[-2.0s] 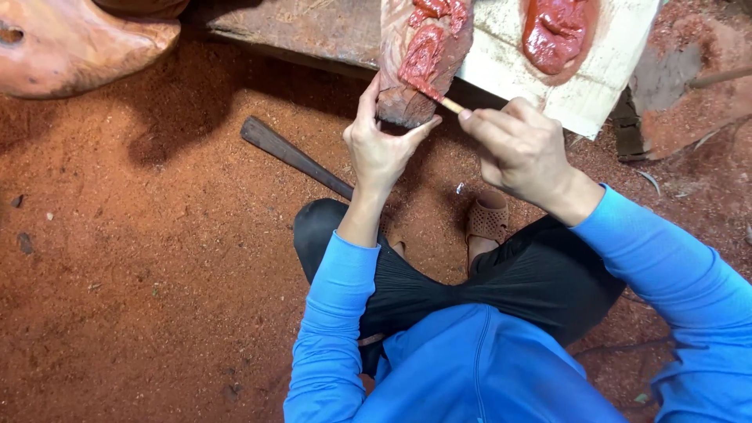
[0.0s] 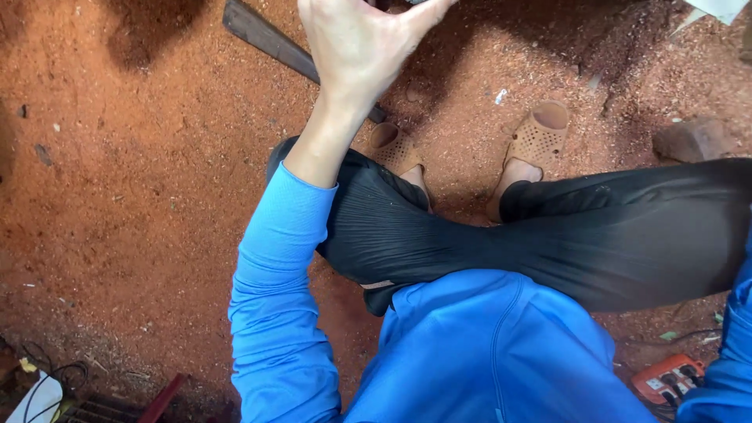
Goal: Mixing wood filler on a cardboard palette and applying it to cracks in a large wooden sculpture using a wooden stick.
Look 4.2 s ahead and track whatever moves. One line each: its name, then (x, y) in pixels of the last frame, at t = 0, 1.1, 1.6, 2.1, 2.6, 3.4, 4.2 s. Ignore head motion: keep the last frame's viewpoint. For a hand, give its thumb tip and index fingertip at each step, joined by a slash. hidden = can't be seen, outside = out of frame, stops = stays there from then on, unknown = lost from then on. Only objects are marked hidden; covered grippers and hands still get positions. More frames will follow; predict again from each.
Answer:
rough curved piece of wood: hidden (409, 7) (413, 6) (402, 8) outside outside outside
thin wooden stick: hidden hidden hidden (686, 58) (622, 62) (507, 71) (507, 4)

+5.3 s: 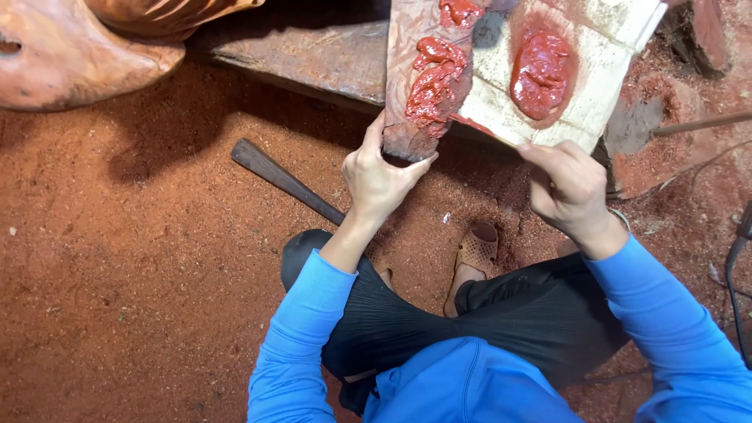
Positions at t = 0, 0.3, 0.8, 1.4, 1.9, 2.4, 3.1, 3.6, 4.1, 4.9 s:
rough curved piece of wood: (431, 53) (433, 50) (442, 30) (440, 16) (455, 0) outside (445, 14) outside (434, 14) (433, 13)
thin wooden stick: (493, 134) (494, 126) (515, 74) (609, 55) (557, 94) (561, 87) (553, 103) (590, 57) (621, 25) outside
left hand: (431, 157)/(387, 111) (433, 155)/(388, 110) (433, 154)/(388, 111) (431, 148)/(373, 93) (420, 143)/(378, 86) (418, 143)/(386, 87) (423, 153)/(375, 90) (427, 151)/(367, 87) (417, 153)/(361, 98) (419, 157)/(371, 105)
right hand: (539, 163)/(519, 146) (533, 142)/(520, 130) (557, 103)/(544, 90) (648, 75)/(644, 72) (562, 116)/(559, 100) (574, 112)/(559, 103) (559, 122)/(567, 104) (606, 93)/(616, 75) (646, 67)/(649, 54) outside

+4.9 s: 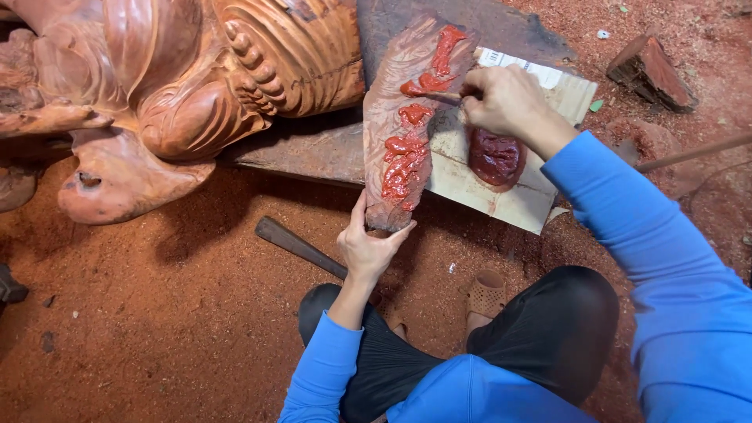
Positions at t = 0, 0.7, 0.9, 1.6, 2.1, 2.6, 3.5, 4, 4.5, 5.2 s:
thin wooden stick: (439, 95) (442, 58) (456, 52) (460, 26) (456, 31) (503, 1) (443, 110) (471, 99) (492, 85) (498, 28)
left hand: (410, 224)/(366, 189) (407, 220)/(369, 189) (405, 219)/(367, 188) (399, 223)/(363, 193) (401, 223)/(363, 194) (400, 223)/(363, 195) (403, 232)/(362, 204) (401, 232)/(359, 205) (400, 232)/(356, 204) (395, 229)/(352, 203)
right hand: (479, 96)/(466, 97) (471, 64)/(472, 66) (477, 56)/(487, 64) (480, 46)/(483, 25) (482, 33)/(480, 23) (548, 15)/outside (484, 112)/(486, 108) (513, 107)/(508, 101) (516, 102)/(505, 92) (491, 63)/(489, 58)

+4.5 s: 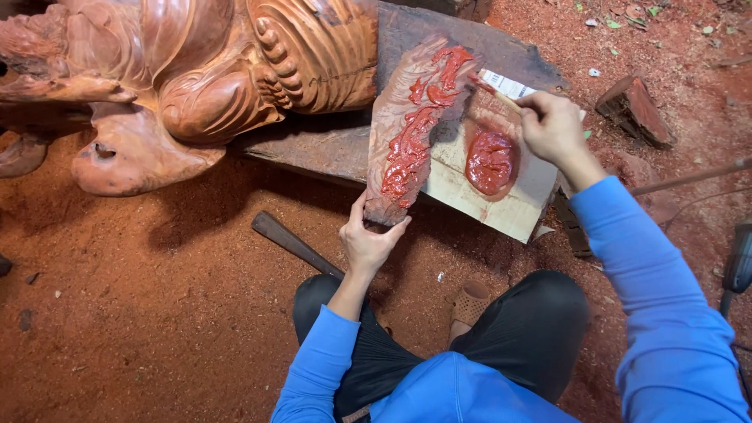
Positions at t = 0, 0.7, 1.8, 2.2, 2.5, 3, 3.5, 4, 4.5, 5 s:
rough curved piece of wood: (411, 123) (409, 121) (411, 129) (403, 140) (384, 183) (317, 242) (331, 264) (352, 248) (335, 250) (340, 231)
thin wooden stick: (503, 96) (512, 48) (515, 51) (497, 68) (482, 111) (435, 186) (405, 234) (430, 253) (392, 280) (562, 203)
left hand: (408, 221)/(370, 192) (405, 217)/(367, 190) (395, 222)/(367, 187) (369, 229)/(352, 209) (342, 289)/(323, 262) (227, 362)/(241, 326) (243, 328)/(251, 299) (276, 271)/(282, 258) (256, 265)/(264, 257) (422, 219)/(425, 229)
right hand: (524, 114)/(515, 104) (503, 78)/(502, 73) (500, 76)/(502, 73) (481, 93)/(485, 95) (466, 138)/(472, 143) (380, 201)/(384, 198) (392, 254)/(396, 252) (416, 268)/(420, 258) (405, 297)/(408, 292) (587, 222)/(587, 221)

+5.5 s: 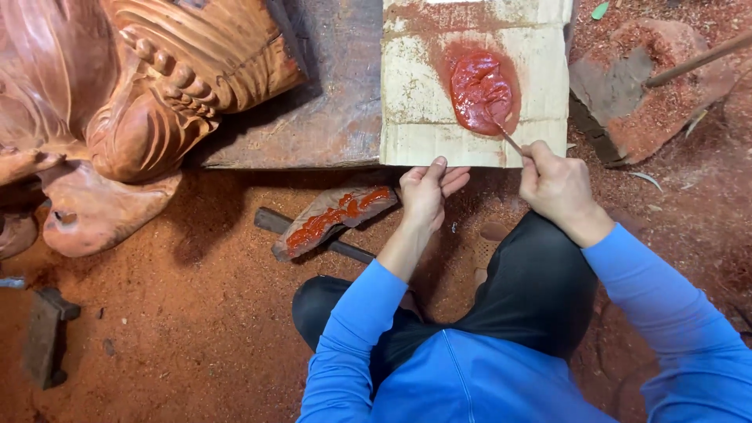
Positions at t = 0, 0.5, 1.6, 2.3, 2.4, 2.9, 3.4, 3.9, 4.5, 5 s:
thin wooden stick: (510, 139) (498, 132) (465, 68) (309, 25) (304, 29) (298, 28) (311, 53) (310, 9) (310, 7) (298, 21)
cardboard palette with red filler: (475, 73) (472, 66) (429, 39) stops
left hand: (438, 160)/(440, 166) (434, 156)/(436, 161) (387, 153)/(391, 144) outside outside outside outside outside outside outside
right hand: (526, 160)/(523, 156) (499, 149)/(500, 128) (482, 81)/(478, 77) (326, 49)/(320, 43) (317, 55)/(311, 49) (310, 65)/(303, 44) (320, 79)/(318, 63) (318, 40)/(315, 24) (326, 38)/(319, 22) (314, 44)/(308, 40)

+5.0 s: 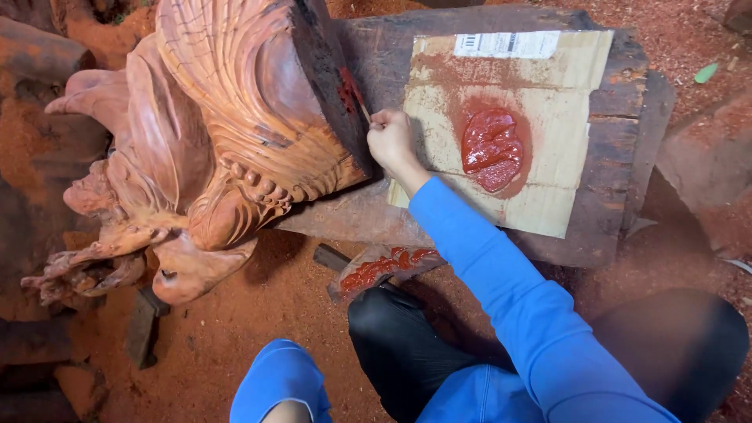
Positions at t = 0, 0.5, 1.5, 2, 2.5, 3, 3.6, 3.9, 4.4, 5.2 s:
thin wooden stick: (360, 103) (345, 123) (367, 170) (363, 127) (360, 110) (364, 124) (366, 101) (350, 84) (358, 81) (360, 131)
left hand: (110, 264)/(65, 178) (107, 213)/(53, 169) (187, 126)/(172, 100) (193, 121)/(180, 103) (198, 116)/(188, 100) (196, 119)/(188, 100) (189, 114)/(185, 100) stops
right hand: (375, 125)/(369, 120) (361, 145)/(350, 132) (376, 198)/(370, 182) (375, 149)/(367, 139) (372, 130)/(363, 125) (384, 156)/(372, 144) (382, 124)/(379, 116) (365, 108)/(355, 99) (380, 104)/(369, 94) (371, 148)/(368, 138)

